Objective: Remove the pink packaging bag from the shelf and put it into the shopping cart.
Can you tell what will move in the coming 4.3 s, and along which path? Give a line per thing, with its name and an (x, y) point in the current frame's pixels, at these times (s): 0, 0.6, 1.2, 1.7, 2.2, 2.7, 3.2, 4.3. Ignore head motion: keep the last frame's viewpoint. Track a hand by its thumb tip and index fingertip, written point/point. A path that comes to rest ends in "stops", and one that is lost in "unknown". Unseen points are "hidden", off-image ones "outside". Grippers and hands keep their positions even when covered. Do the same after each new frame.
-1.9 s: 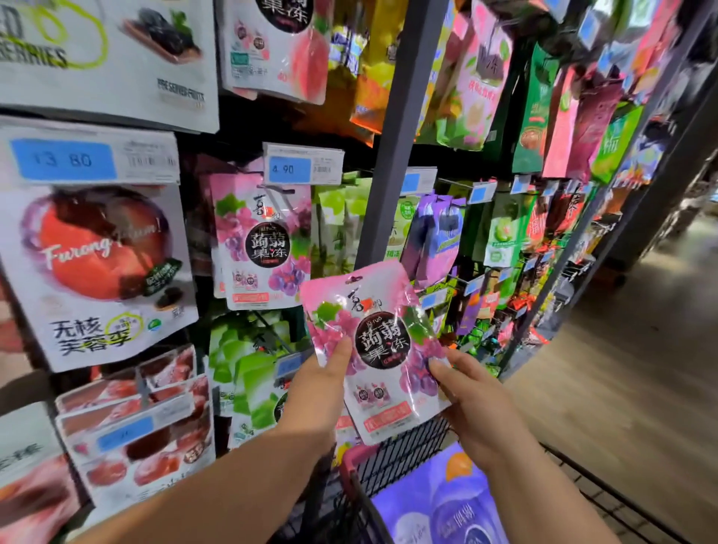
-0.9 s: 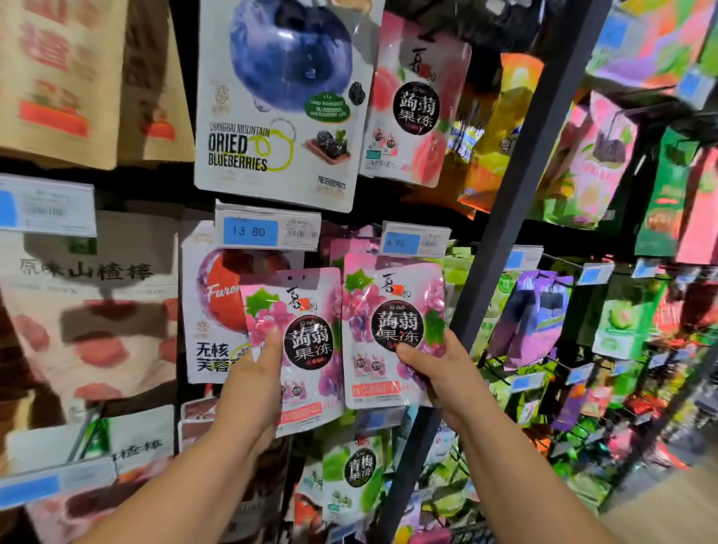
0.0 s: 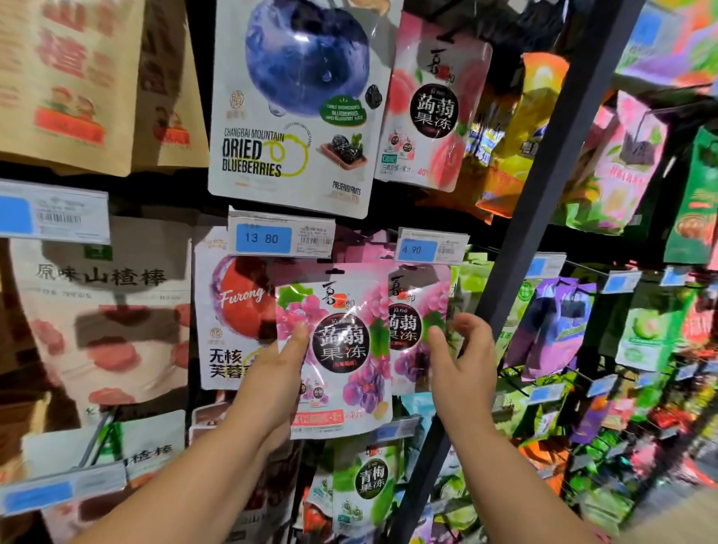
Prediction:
pink grape jelly pouch: (334, 350) (407, 352) (404, 344) (390, 325) (380, 332) (378, 335) (378, 327) (360, 319)
left hand: (306, 312)/(315, 333) (376, 308)/(371, 323) (383, 300)/(372, 301) (370, 305)/(355, 294) (375, 310)/(350, 295) (378, 318)/(355, 294) (368, 298)/(339, 281) (395, 344)/(374, 315)
right hand: (432, 323)/(449, 314) (413, 342)/(441, 316) (407, 330)/(437, 306) (399, 314)/(423, 293) (405, 325)/(428, 303) (429, 367)/(437, 348) (387, 329)/(412, 292) (430, 371)/(439, 334)

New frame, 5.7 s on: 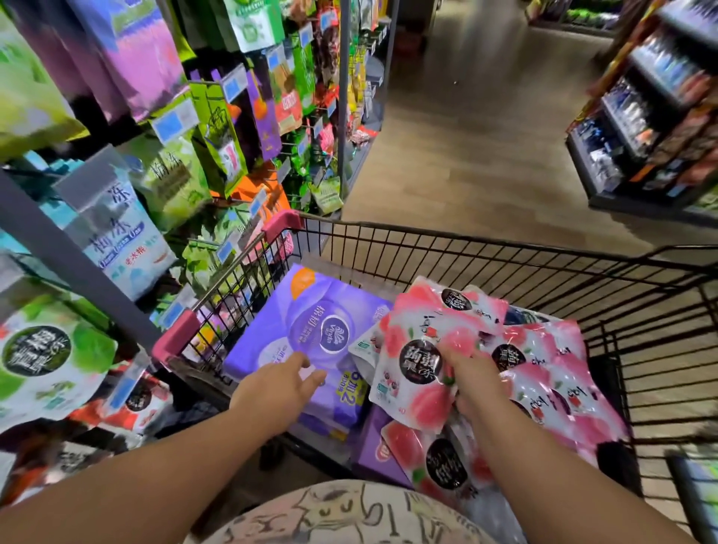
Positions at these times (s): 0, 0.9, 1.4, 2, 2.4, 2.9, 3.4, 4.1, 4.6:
pink peach jelly pouch: (421, 361) (332, 344) (333, 343) (321, 324) (238, 260) outside hidden hidden hidden
pink peach jelly pouch: (454, 302) (454, 302) (454, 297) (419, 267) (307, 257) (48, 139) outside hidden hidden
left hand: (325, 367)/(309, 360) (313, 372)/(290, 399) (317, 371)/(287, 398) (304, 352)/(304, 356) (252, 292)/(271, 300) outside outside unknown
right hand: (434, 345)/(439, 352) (433, 302)/(425, 321) (442, 301)/(441, 304) (445, 253)/(437, 254) (335, 224)/(324, 226) (111, 92)/(84, 81) outside unknown

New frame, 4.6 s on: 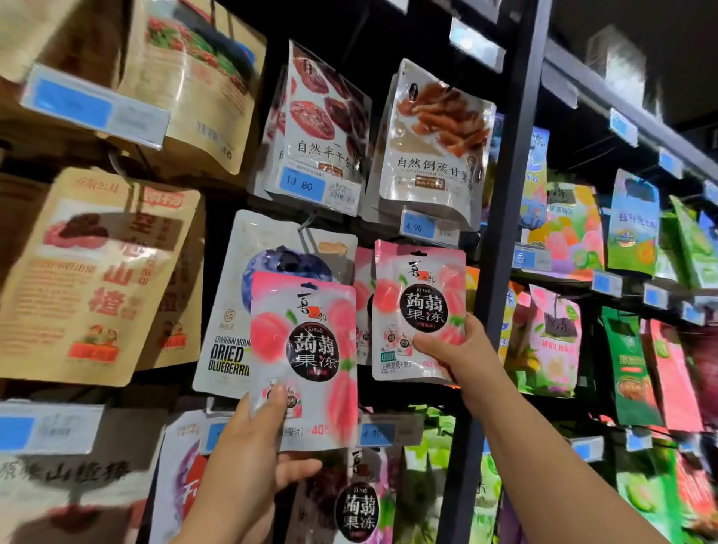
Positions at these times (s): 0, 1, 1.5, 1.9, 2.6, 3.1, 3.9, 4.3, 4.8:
pink peach jelly pouch: (306, 359) (336, 333) (395, 305) (400, 300) (392, 307) (387, 304) hidden hidden hidden
pink peach jelly pouch: (418, 312) (412, 312) (355, 290) (355, 290) hidden hidden hidden hidden hidden
left hand: (280, 379)/(283, 367) (309, 350)/(321, 347) (379, 318)/(394, 329) (380, 304)/(382, 304) (390, 330)/(374, 284) (388, 348)/(365, 302) outside unknown
right hand: (410, 346)/(431, 314) (421, 322)/(439, 308) (417, 319)/(431, 287) (422, 306)/(434, 275) (411, 313)/(423, 286) (404, 321)/(417, 295) outside unknown

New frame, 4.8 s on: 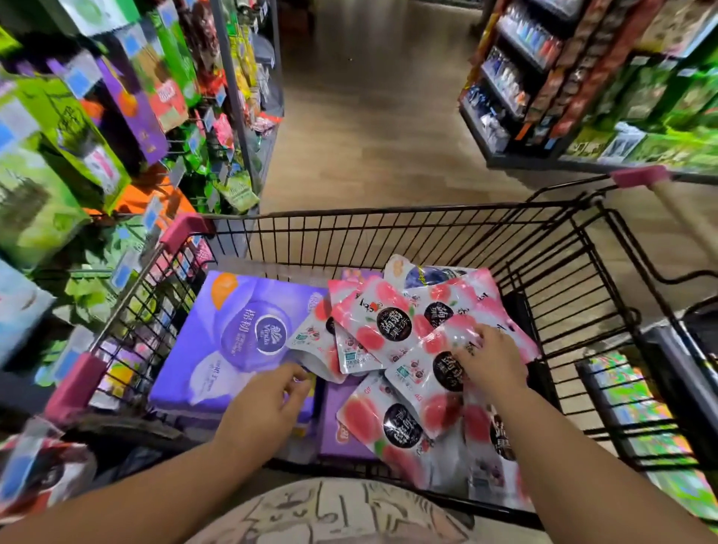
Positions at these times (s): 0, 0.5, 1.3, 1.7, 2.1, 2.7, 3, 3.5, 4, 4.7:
pink peach jelly pouch: (440, 372) (436, 375) (316, 363) (306, 338) (295, 332) (214, 324) (115, 312) outside hidden hidden
pink peach jelly pouch: (387, 322) (387, 322) (387, 322) (391, 327) (385, 333) (362, 341) (294, 275) outside hidden hidden
left hand: (309, 383)/(310, 384) (307, 381)/(309, 388) (320, 411)/(311, 394) (305, 387)/(294, 381) (305, 378)/(285, 374) (251, 363)/(238, 361) (180, 349)/(166, 368) outside unknown
right hand: (451, 344)/(475, 331) (451, 350)/(471, 350) (327, 330)/(333, 317) (391, 308)/(413, 306) (384, 345)/(421, 328) (371, 366)/(382, 352) (298, 311)/(308, 289) outside unknown

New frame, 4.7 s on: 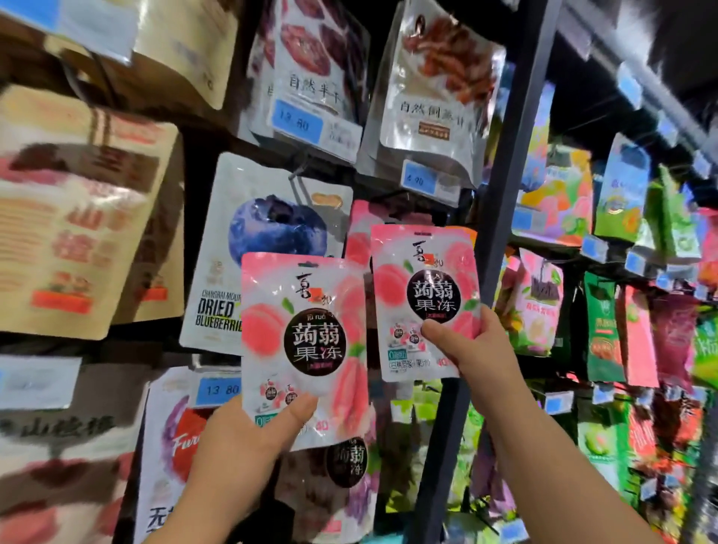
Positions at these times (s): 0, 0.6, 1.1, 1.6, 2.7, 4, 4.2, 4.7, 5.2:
pink peach jelly pouch: (306, 348) (300, 321) (345, 288) (407, 271) (388, 268) hidden hidden hidden hidden
pink peach jelly pouch: (427, 301) (414, 267) (414, 271) hidden hidden hidden hidden hidden hidden
left hand: (321, 395)/(311, 387) (306, 362)/(300, 368) (347, 326)/(346, 341) (402, 286)/(405, 312) (388, 283)/(368, 242) outside outside outside outside
right hand: (415, 327)/(443, 305) (403, 288)/(429, 275) (424, 261)/(452, 250) (420, 277)/(437, 243) (404, 268)/(416, 250) outside outside unknown

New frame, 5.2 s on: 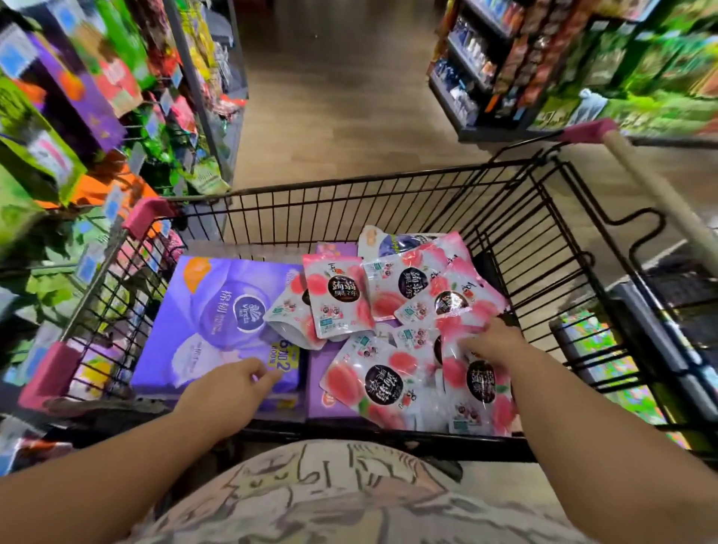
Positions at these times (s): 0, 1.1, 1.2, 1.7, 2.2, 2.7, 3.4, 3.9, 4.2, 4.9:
pink peach jelly pouch: (477, 379) (469, 379) (469, 382) (382, 339) (281, 346) (273, 333) stops
pink peach jelly pouch: (381, 384) (381, 384) (381, 384) (381, 384) (381, 384) (381, 384) (381, 384) (418, 309) (428, 309) (378, 335)
left hand: (281, 366)/(264, 387) (279, 365)/(262, 389) (280, 364)/(261, 390) (295, 372)/(270, 379) (293, 386)/(266, 379) (281, 362)/(256, 372) (283, 363)/(258, 370) stops
right hand: (464, 349)/(482, 333) (445, 356)/(482, 317) (451, 361)/(478, 325) (377, 309)/(385, 283) (275, 308)/(280, 282) (386, 357)/(404, 351) (433, 378)/(435, 374) (417, 272)/(420, 270) (406, 276)/(407, 272) (377, 347)/(405, 348)

